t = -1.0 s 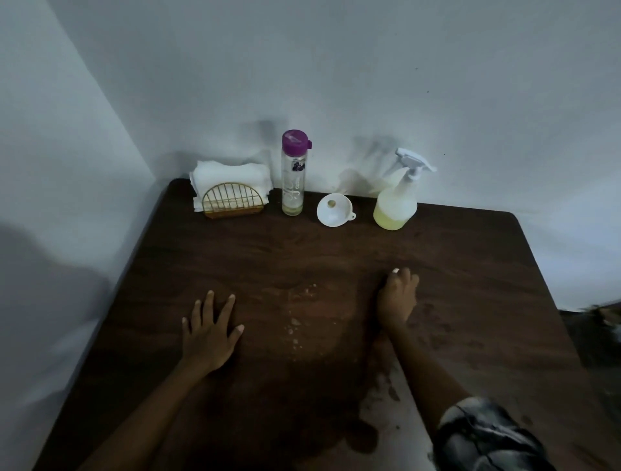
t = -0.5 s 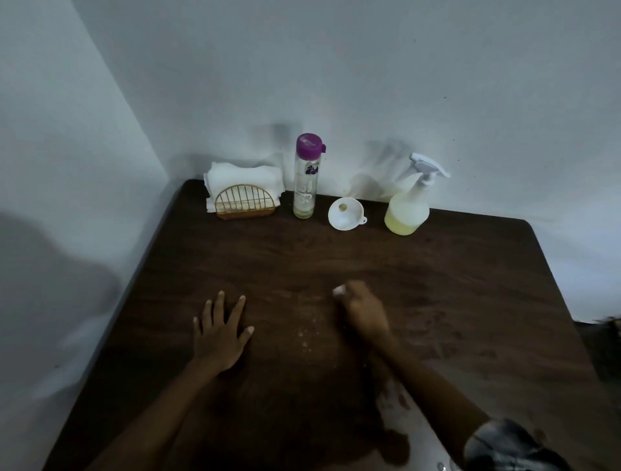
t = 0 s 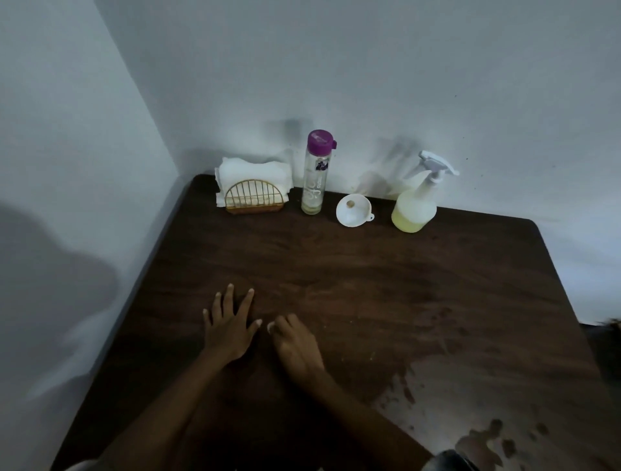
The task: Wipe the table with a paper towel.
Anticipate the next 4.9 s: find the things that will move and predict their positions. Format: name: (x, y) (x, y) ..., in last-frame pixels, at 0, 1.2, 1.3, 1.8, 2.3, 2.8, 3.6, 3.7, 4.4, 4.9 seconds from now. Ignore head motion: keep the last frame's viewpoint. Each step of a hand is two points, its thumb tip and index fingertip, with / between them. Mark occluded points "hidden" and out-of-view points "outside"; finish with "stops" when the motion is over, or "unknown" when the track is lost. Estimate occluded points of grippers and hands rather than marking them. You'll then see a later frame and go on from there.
crumpled white paper towel: (271, 326) hidden hidden (433, 366) (424, 360) (322, 365) (285, 377) (336, 358) (283, 370) (266, 322)
left hand: (261, 317)/(251, 285) (261, 318)/(250, 287) (261, 318)/(251, 287) (263, 317)/(252, 287) (265, 313)/(254, 283) (294, 322)/(287, 297) (280, 326)/(278, 303) (275, 328)/(272, 305) (249, 329)/(256, 306) (235, 336)/(248, 311)
right hand: (270, 329)/(267, 326) (370, 356)/(367, 348) (313, 355)/(312, 348) (431, 392)/(433, 385) (431, 367)/(426, 365) (333, 373)/(331, 374) (317, 366)/(312, 367) (344, 348)/(343, 354) (283, 373)/(281, 365) (270, 319)/(268, 312)

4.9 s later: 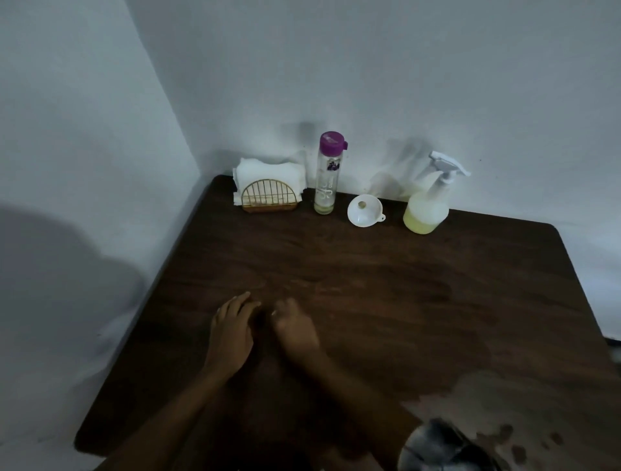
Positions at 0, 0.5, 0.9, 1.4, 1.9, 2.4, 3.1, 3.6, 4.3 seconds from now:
crumpled white paper towel: (275, 314) (435, 344) (289, 390) (338, 369) (399, 359) (357, 395) (450, 397) (595, 417) outside
left hand: (245, 326)/(258, 304) (286, 335)/(301, 327) (293, 338)/(307, 339) (336, 361)/(337, 356) (328, 351)/(337, 351) (327, 353)/(338, 354) (447, 396)/(445, 392) (581, 412)/(584, 411) outside
right hand: (278, 311)/(277, 305) (438, 363)/(434, 352) (292, 392)/(290, 396) (341, 370)/(339, 362) (404, 365)/(400, 358) (346, 414)/(347, 403) (460, 410)/(454, 398) (599, 425)/(603, 417) outside

